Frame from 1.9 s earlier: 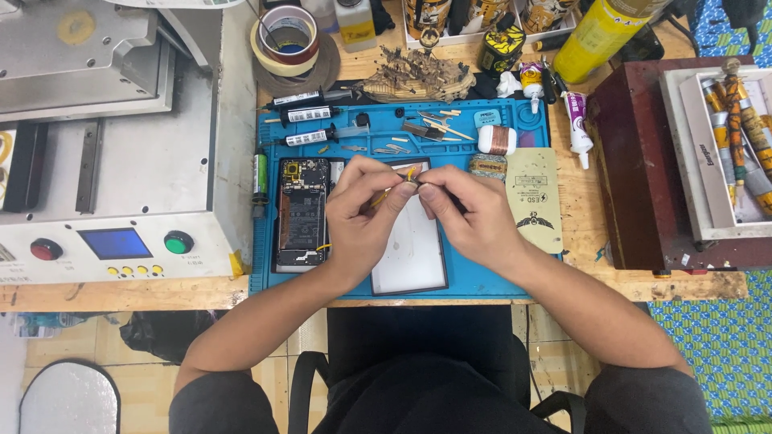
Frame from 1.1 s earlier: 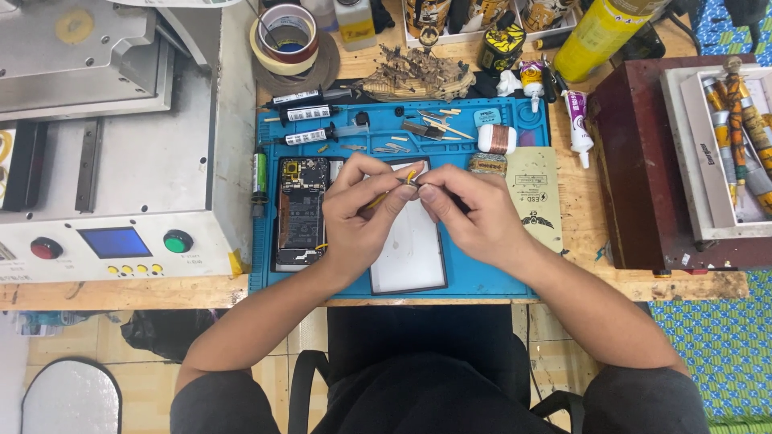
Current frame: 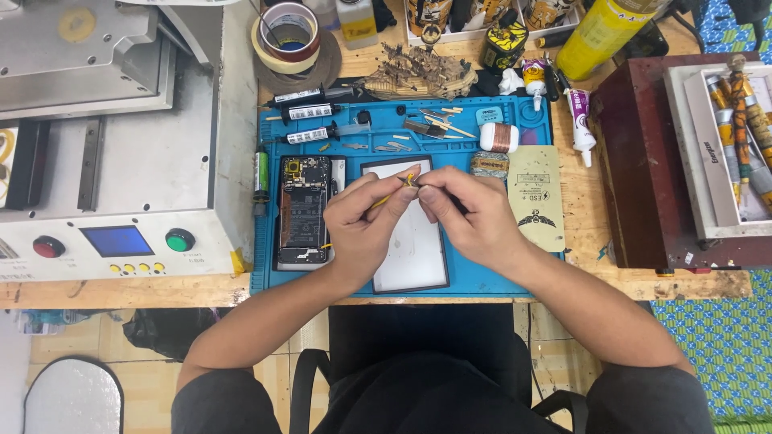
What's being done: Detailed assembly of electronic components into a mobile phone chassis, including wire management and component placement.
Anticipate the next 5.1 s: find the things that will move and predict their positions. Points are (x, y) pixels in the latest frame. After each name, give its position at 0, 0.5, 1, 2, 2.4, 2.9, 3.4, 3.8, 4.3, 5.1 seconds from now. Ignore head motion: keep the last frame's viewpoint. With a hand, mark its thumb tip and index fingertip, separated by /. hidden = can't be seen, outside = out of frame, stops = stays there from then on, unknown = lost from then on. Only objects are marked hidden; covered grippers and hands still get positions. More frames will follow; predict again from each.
yellow wire: (391, 194) (391, 192) (413, 185) (391, 194) (390, 195) (390, 195) (389, 195) stops
left hand: (411, 191)/(409, 181) (412, 188)/(410, 178) (414, 194)/(420, 169) (409, 188)/(413, 171) (411, 190)/(412, 175) (411, 191)/(409, 179) stops
right hand: (427, 181)/(415, 196) (429, 182)/(418, 196) (431, 190)/(424, 212) (426, 183)/(417, 200) (426, 182)/(416, 200) (425, 182)/(413, 198) (424, 183)/(412, 198) stops

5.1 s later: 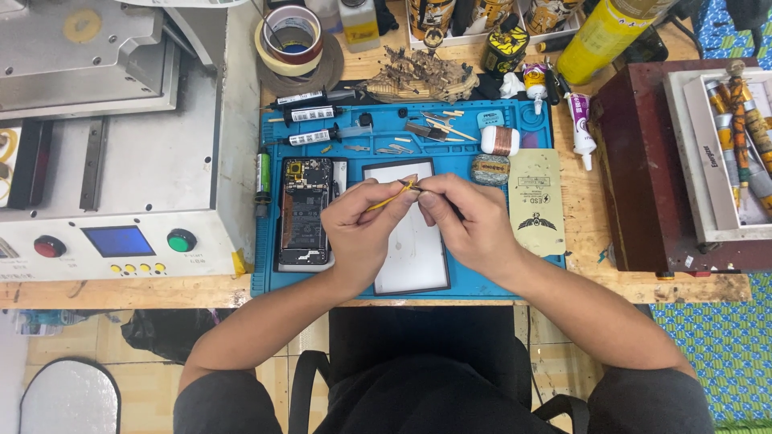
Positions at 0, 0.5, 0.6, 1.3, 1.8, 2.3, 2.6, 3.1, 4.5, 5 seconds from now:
yellow wire: (388, 200) (387, 189) (388, 189) (413, 183) (389, 195) (420, 186) (413, 193) (412, 189) (392, 202) (393, 204)
left hand: (417, 195)/(409, 184) (415, 193)/(407, 174) (419, 195)/(410, 169) (407, 187)/(418, 161) (405, 188)/(416, 177) (410, 195)/(418, 172) (414, 199)/(417, 178) (409, 195)/(412, 176) (418, 195)/(415, 181) (415, 196)/(410, 184)
right hand: (427, 187)/(411, 196) (430, 183)/(416, 192) (430, 182)/(417, 192) (435, 183)/(422, 195) (437, 183)/(423, 195) (435, 185)/(424, 199) (433, 192)/(426, 210) (430, 187)/(421, 206) (434, 182)/(421, 200) (431, 185)/(416, 197)

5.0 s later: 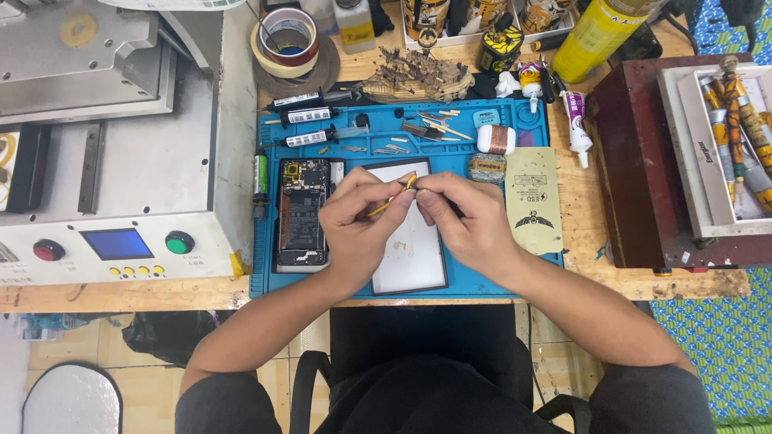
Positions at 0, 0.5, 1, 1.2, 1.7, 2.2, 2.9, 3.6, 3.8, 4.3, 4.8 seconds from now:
yellow wire: (387, 204) (386, 204) (386, 203) (386, 203) (385, 205) (384, 206) (374, 196) (365, 166) (360, 167) (380, 186) (382, 182)
slim craft knife: (423, 190) (422, 190) (422, 191) (423, 191) (422, 193) (423, 191) (432, 181) (531, 111) (511, 126) (508, 129) (490, 149)
white spool of copper wire: (496, 140) (496, 140) (496, 140) (496, 140) (496, 140) (496, 140) (496, 140) (496, 140) (493, 144) (484, 141) (476, 136)
left hand: (409, 195)/(404, 183) (411, 196)/(404, 182) (410, 196)/(402, 182) (409, 197)/(402, 183) (410, 197)/(400, 183) (409, 197)/(400, 184) (412, 194)/(402, 176) (393, 186)/(388, 172) (369, 184)/(354, 171) (368, 196)/(368, 161) (382, 195)/(377, 161)
right hand: (425, 184)/(411, 196) (426, 184)/(410, 195) (425, 185)/(408, 194) (425, 187)/(408, 195) (425, 187)/(407, 196) (425, 188)/(407, 193) (434, 177)/(419, 185) (500, 131)/(521, 118) (482, 151)/(504, 125) (479, 150)/(502, 124) (476, 190)/(482, 125)

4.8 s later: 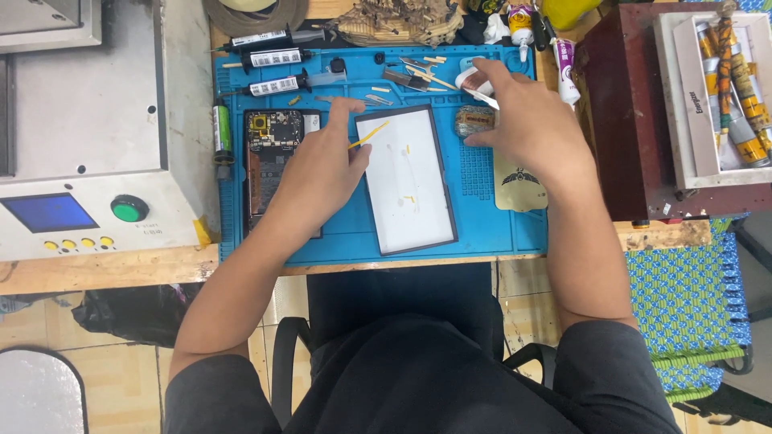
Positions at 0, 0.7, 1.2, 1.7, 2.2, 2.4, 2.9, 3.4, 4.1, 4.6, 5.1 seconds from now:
yellow wire: (368, 135) (402, 141) (415, 132) (400, 127) (404, 157) (399, 163) (392, 174) (386, 178) (381, 181) stops
slim craft knife: (484, 98) (482, 102) (481, 106) (455, 116) (429, 158) (428, 162) stops
small grey tin with brown label: (474, 122) (409, 141) (403, 137) stops
left hand: (369, 149)/(361, 111) (384, 140)/(393, 150) (395, 135)/(407, 131) (393, 141)/(404, 118) (407, 163)/(418, 135) (410, 167)/(416, 140) (412, 171)/(415, 151) (413, 172)/(412, 153) stops
right hand: (468, 144)/(476, 70) (404, 157)/(404, 121) (434, 113)/(427, 113) (463, 117)/(437, 116) (428, 149)/(421, 169) (425, 154)/(419, 172) (422, 163)/(409, 172) stops

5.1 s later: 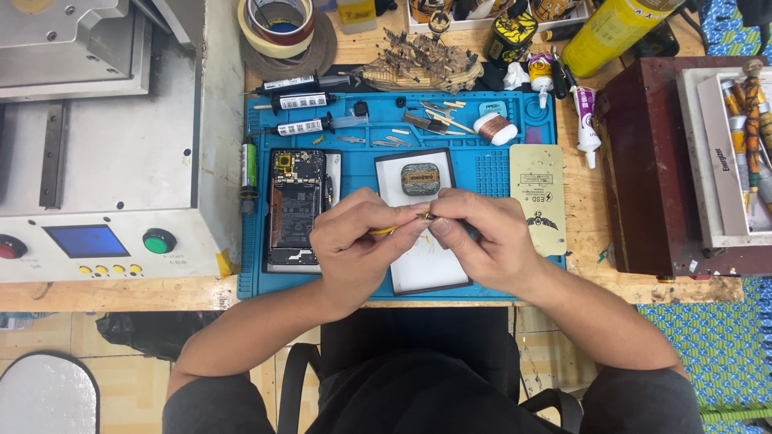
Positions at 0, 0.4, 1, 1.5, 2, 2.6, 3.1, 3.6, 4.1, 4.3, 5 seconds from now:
yellow wire: (391, 229) (424, 218) (424, 217) (421, 214) (418, 213) (423, 216) (425, 215) (425, 210) stops

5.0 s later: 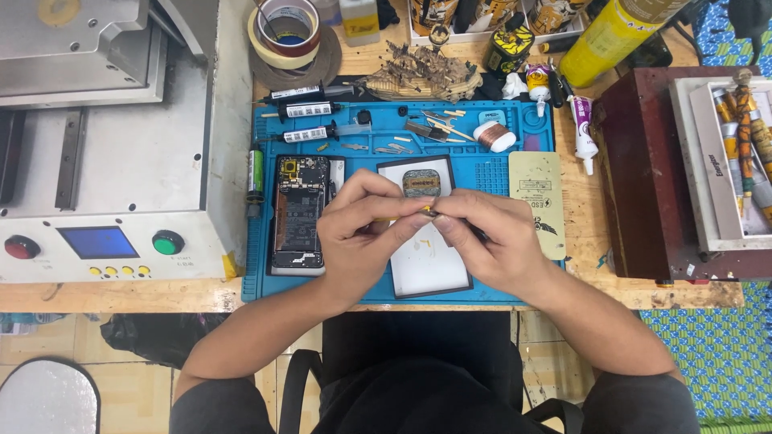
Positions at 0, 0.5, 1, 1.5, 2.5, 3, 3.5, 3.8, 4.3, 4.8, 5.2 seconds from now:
yellow wire: (425, 210) (423, 210) (419, 209) (418, 207) (397, 221) (429, 233) (440, 168) (425, 181) (428, 182) (424, 183) (417, 180)
slim craft knife: (446, 216) (445, 215) (443, 214) (441, 212) (460, 191) (462, 188) (487, 177) (468, 196) (468, 204) (466, 210) (453, 211)
left hand: (427, 212)/(425, 196) (426, 212)/(422, 200) (422, 212)/(419, 203) (421, 209)/(418, 203) (422, 195)/(410, 181) (431, 208)/(416, 191) (417, 167)/(437, 150) (417, 181)/(431, 170) (416, 182)/(403, 172) (408, 179)/(362, 193) (400, 171)/(365, 180)
right hand: (439, 210)/(422, 217) (438, 208)/(421, 215) (436, 207)/(417, 210) (435, 205)/(417, 209) (428, 200)/(423, 183) (427, 204)/(424, 191) (440, 169)/(434, 155) (430, 185)/(424, 176) (430, 184)/(426, 177) (428, 186)/(425, 178) (424, 186)/(419, 177)

